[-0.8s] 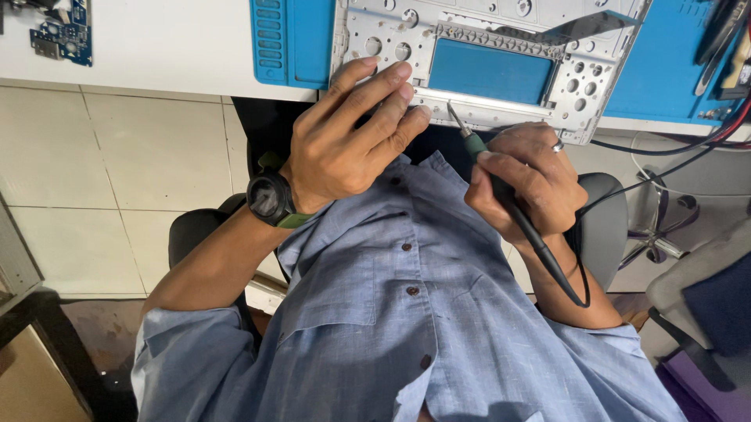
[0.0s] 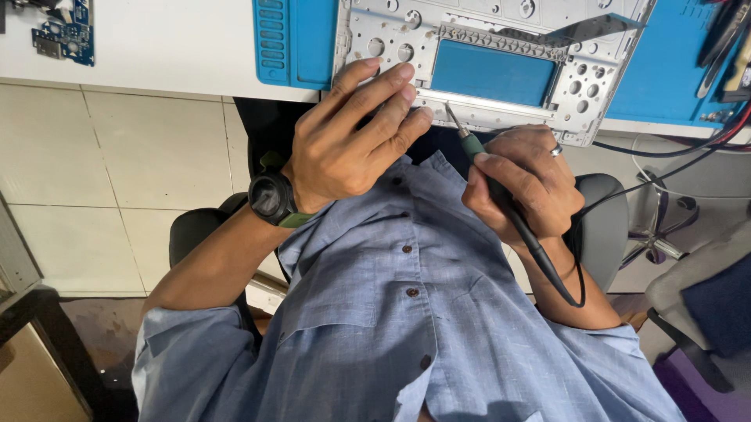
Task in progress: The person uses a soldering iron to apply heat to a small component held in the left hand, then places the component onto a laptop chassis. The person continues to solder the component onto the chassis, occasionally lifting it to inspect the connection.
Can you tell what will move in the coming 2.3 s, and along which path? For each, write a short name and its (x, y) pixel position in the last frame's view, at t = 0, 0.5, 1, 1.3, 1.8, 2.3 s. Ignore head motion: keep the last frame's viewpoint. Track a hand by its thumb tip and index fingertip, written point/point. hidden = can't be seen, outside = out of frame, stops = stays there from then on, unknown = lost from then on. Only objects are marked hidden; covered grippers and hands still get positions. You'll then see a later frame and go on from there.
green and black soldering iron: (498, 188) (496, 191) (541, 187) (629, 206) (746, 263) (610, 210)
left hand: (428, 110)/(425, 108) (427, 109)/(427, 107) (444, 112)/(429, 103) (436, 133)/(425, 114) (305, 159)/(291, 225) (552, 157)/(548, 147)
right hand: (471, 168)/(480, 162) (471, 173)/(481, 165) (524, 171)/(535, 160) (619, 189)/(638, 180) (722, 250)/outside (576, 186)/(590, 173)

